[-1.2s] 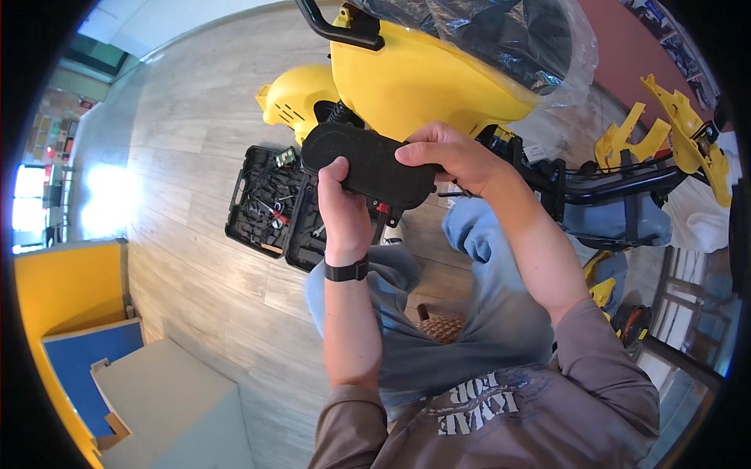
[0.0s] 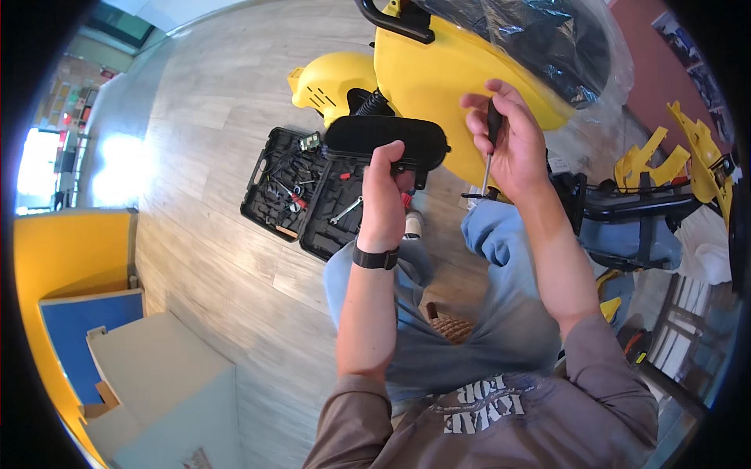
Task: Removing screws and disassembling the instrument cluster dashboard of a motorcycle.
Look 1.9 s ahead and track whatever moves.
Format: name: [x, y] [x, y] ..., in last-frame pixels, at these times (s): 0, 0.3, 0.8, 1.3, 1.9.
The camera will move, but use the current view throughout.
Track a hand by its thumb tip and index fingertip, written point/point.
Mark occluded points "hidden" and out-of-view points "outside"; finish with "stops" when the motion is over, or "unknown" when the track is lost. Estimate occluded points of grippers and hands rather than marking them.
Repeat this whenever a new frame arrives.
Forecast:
black oval instrument cluster: [386, 141] [424, 151] [434, 151] stops
black-handled screwdriver: [492, 138] [486, 150] [474, 144] [473, 141] [471, 138]
left hand: [393, 142]/[404, 143] [432, 158]/[441, 162] [445, 160]/[458, 168] stops
right hand: [500, 94]/[486, 87] [499, 92]/[486, 88] [488, 99]/[477, 105] [488, 96]/[473, 106] [485, 103]/[465, 100]

